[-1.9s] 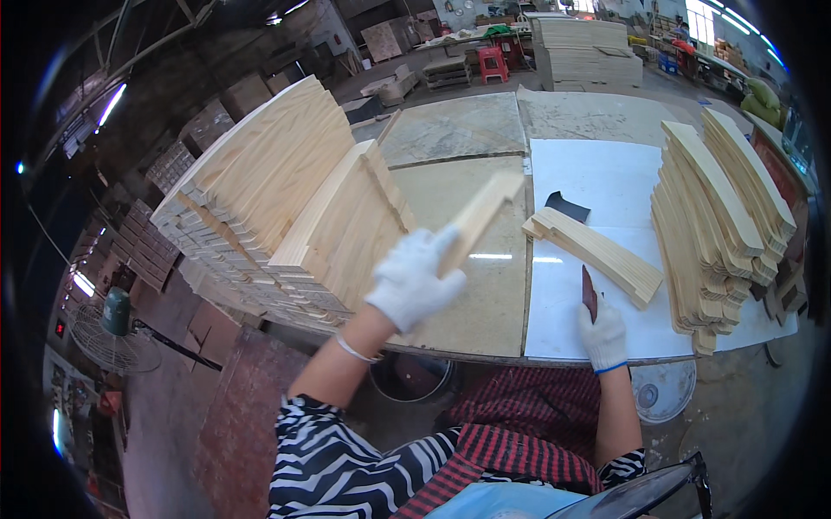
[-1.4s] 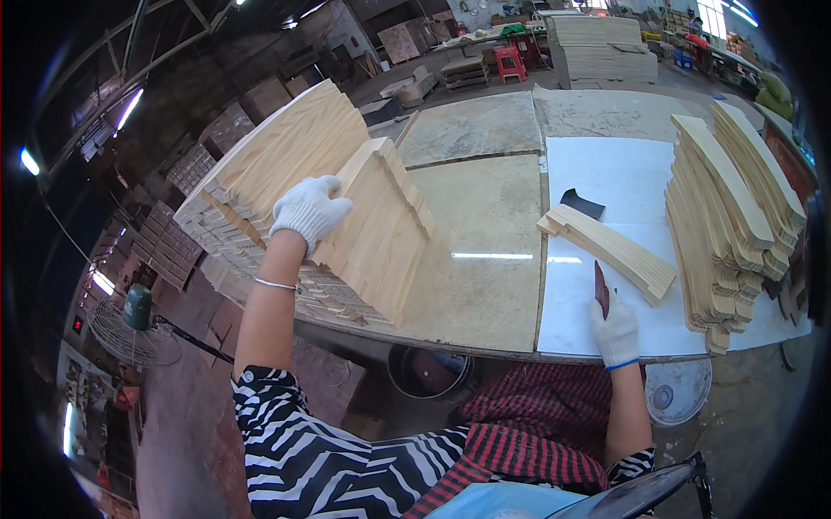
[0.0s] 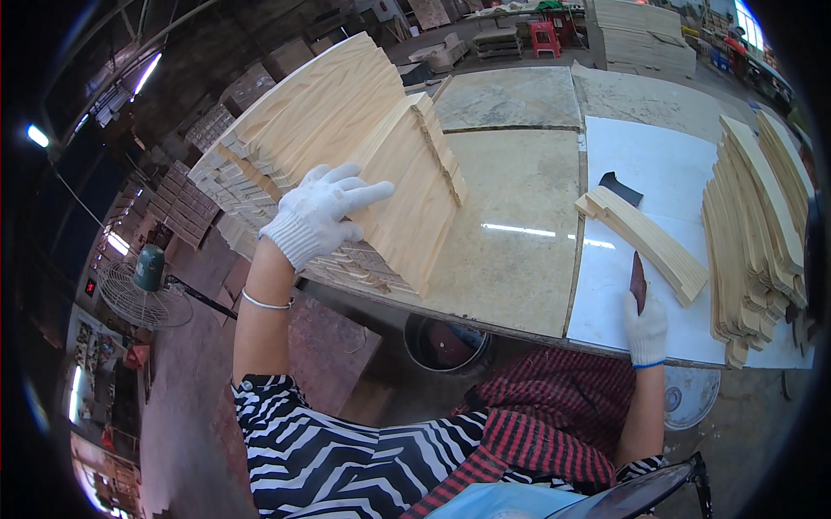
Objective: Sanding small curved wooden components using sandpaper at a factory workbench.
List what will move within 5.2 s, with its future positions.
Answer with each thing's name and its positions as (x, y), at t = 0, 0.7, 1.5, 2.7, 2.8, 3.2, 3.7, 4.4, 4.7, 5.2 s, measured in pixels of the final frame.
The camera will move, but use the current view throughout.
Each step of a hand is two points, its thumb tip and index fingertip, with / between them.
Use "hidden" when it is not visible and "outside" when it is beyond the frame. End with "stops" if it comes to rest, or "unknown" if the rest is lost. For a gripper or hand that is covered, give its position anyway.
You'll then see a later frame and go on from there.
folded red-brown sandpaper: (638, 280) (636, 283) (642, 281) (654, 284) (653, 285) (651, 284) (647, 284) stops
left hand: (347, 232)/(378, 190) (342, 230)/(383, 197) (377, 227)/(387, 190) (351, 257)/(322, 255) (351, 259)/(324, 255) (407, 242)/(358, 221) (425, 242)/(418, 209) (489, 301)/(486, 281) (344, 225)/(358, 185) (348, 200)/(380, 157)

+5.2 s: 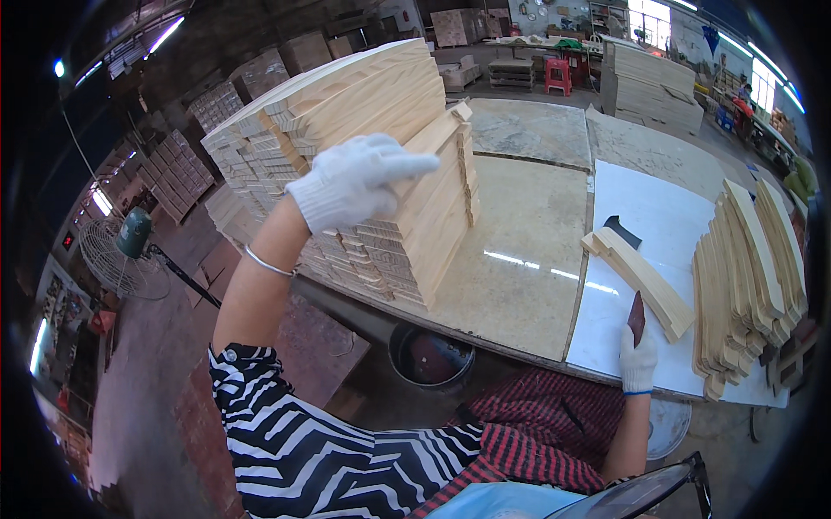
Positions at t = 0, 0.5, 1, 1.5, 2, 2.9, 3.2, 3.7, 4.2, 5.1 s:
folded red-brown sandpaper: (636, 318) (639, 320) (634, 320) (642, 388) (637, 381) (636, 365) (650, 348) (625, 368) (641, 344) (663, 351)
small bunch of curved wooden pieces: (418, 153) (560, 225) (571, 305) (581, 311) (585, 323) (583, 320) (582, 318) (581, 320) (581, 318) (570, 305)
left hand: (388, 199)/(431, 163) (548, 244)/(563, 179) (561, 370)/(570, 331) (589, 377)/(622, 335) (614, 387)/(642, 343) (621, 377)/(642, 336) (617, 372)/(642, 337) (616, 366)/(642, 322) (618, 369)/(644, 315) (576, 349)/(618, 327)
right hand: (626, 328)/(632, 329) (627, 328)/(638, 316) (629, 332)/(637, 322) (636, 396)/(656, 372) (624, 399)/(650, 372) (633, 383)/(654, 355) (641, 365)/(665, 341) (612, 382)/(641, 359) (631, 355)/(649, 336) (659, 359)/(664, 354)

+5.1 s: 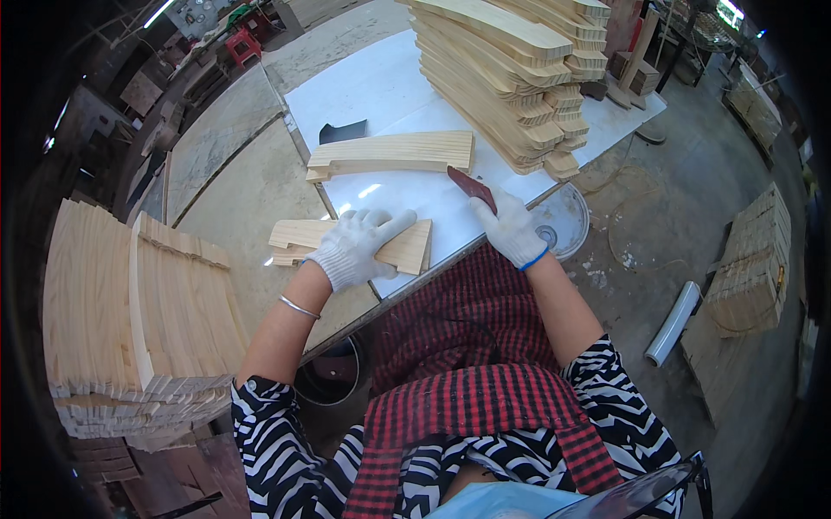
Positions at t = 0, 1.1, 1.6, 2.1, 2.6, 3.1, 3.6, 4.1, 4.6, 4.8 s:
folded red-brown sandpaper: (471, 188) (471, 192) (464, 199) (466, 204) (463, 202) (462, 204) stops
small bunch of curved wooden pieces: (348, 244) (329, 254) (337, 247) (256, 221) (226, 247) (113, 262) (133, 288) (129, 300) stops
left hand: (389, 272)/(404, 216) (347, 255)/(370, 231) (349, 217)/(288, 199) (277, 229)/(206, 225) (261, 267)/(182, 262) (124, 272)/(97, 254) (139, 280)/(124, 267) (165, 386)/(153, 335) (161, 377)/(149, 329) (159, 384)/(148, 336)
right hand: (472, 200)/(477, 188) (474, 205)/(473, 183) (467, 212)/(460, 186) (465, 214)/(457, 189) stops

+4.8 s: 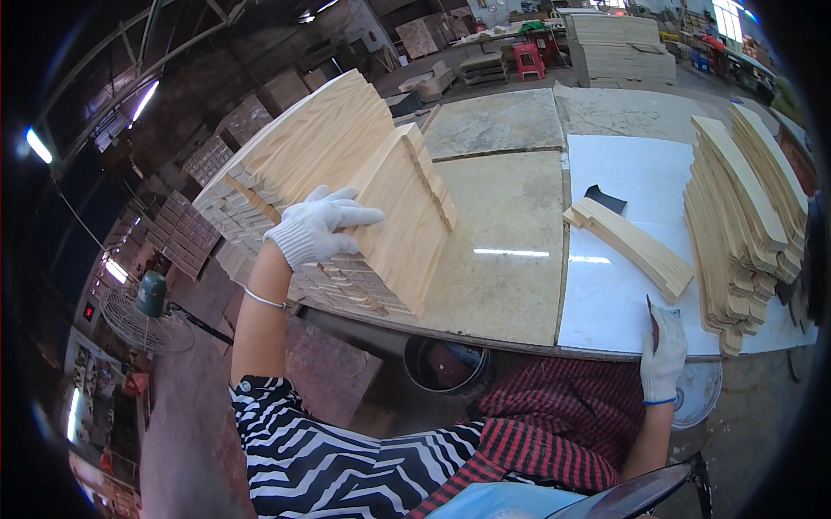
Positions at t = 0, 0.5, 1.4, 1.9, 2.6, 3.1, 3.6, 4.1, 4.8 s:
folded red-brown sandpaper: (653, 324) (635, 315) (685, 390) (653, 371) (646, 378) (692, 389) (633, 379) (679, 348) (672, 386)
curved notched wooden piece: (636, 240) (636, 240) (619, 324) (620, 323) (619, 327) (620, 326) (617, 325) (619, 314) (633, 311)
left hand: (349, 250)/(373, 215) (543, 286)/(569, 246) (623, 362)/(653, 327) (623, 365)/(654, 331) (624, 367)/(655, 334) (625, 365)/(657, 332) (629, 362)/(657, 331) (647, 347)/(646, 326) (652, 340)/(656, 317)
right hand: (651, 335)/(657, 308) (635, 320)/(639, 304) (673, 392)/(691, 376) (643, 380)/(664, 359) (634, 387)/(657, 358) (673, 399)/(689, 373) (642, 402)/(645, 374) (675, 377)/(689, 338) (657, 406)/(677, 377)

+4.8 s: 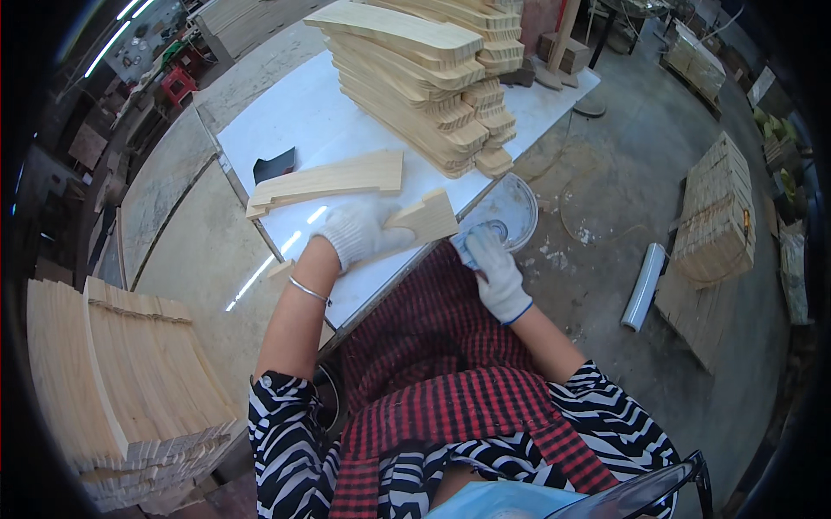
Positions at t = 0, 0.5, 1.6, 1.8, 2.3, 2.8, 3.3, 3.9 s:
folded red-brown sandpaper: (473, 244) (444, 252) (437, 221) (447, 287) (465, 266) (486, 239) (438, 247) (454, 200)
curved notched wooden piece: (367, 239) (372, 262) (373, 261) (372, 258) (372, 256) (368, 258) (360, 274) (373, 282)
left hand: (410, 240)/(397, 216) (440, 278)/(423, 222) (435, 280)/(411, 200) (432, 275)/(408, 198) (436, 273)/(421, 197) (420, 281)/(407, 207) (332, 337)/(310, 270) (333, 367)/(333, 325)
right hand: (479, 268)/(468, 236) (450, 269)/(450, 232) (441, 241)/(439, 213) (457, 293)/(446, 262) (472, 278)/(465, 245) (486, 252)/(481, 223) (451, 265)/(433, 232) (453, 214)/(437, 187)

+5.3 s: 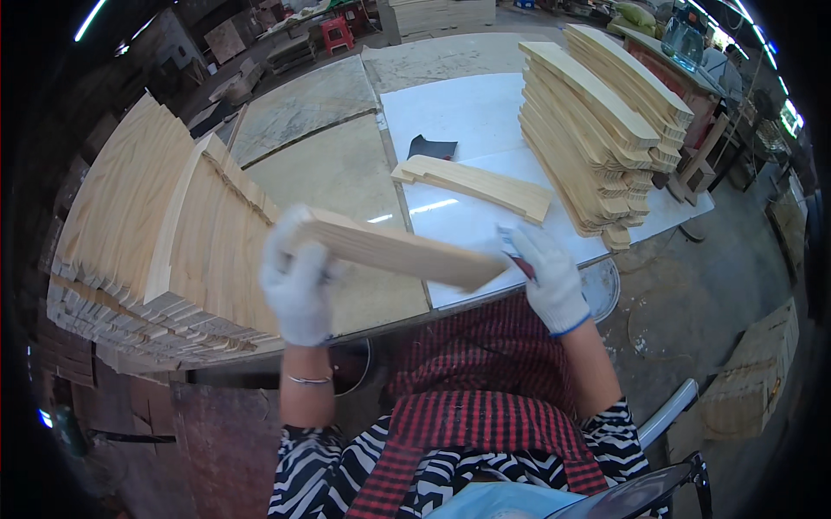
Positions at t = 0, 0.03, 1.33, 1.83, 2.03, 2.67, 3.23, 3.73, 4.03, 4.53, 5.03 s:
folded red-brown sandpaper: (515, 252) (528, 255) (494, 259) (556, 275) (514, 261) (509, 273) (558, 265) (519, 290) (517, 288) (515, 311) (513, 283)
curved notched wooden piece: (396, 252) (382, 245) (431, 277) (446, 245) (443, 255) (445, 257) (447, 279) (470, 324) (470, 323) (464, 316) (449, 321)
left hand: (322, 249)/(314, 216) (310, 233)/(299, 198) (483, 282)/(479, 244) (492, 244)/(488, 225) (486, 271)/(491, 238) (488, 270)/(494, 235) (473, 283)/(458, 241) (502, 315)/(483, 266) (501, 314)/(482, 266) (496, 292)/(481, 258) (458, 286)/(491, 297)
right hand: (521, 262)/(510, 229) (531, 264)/(523, 231) (496, 276)/(498, 249) (551, 284)/(557, 257) (517, 276)/(521, 246) (519, 297)/(514, 267) (552, 280)/(555, 256) (508, 306)/(517, 269) (509, 312)/(516, 272) (513, 318)/(520, 284) (514, 289)/(515, 252)

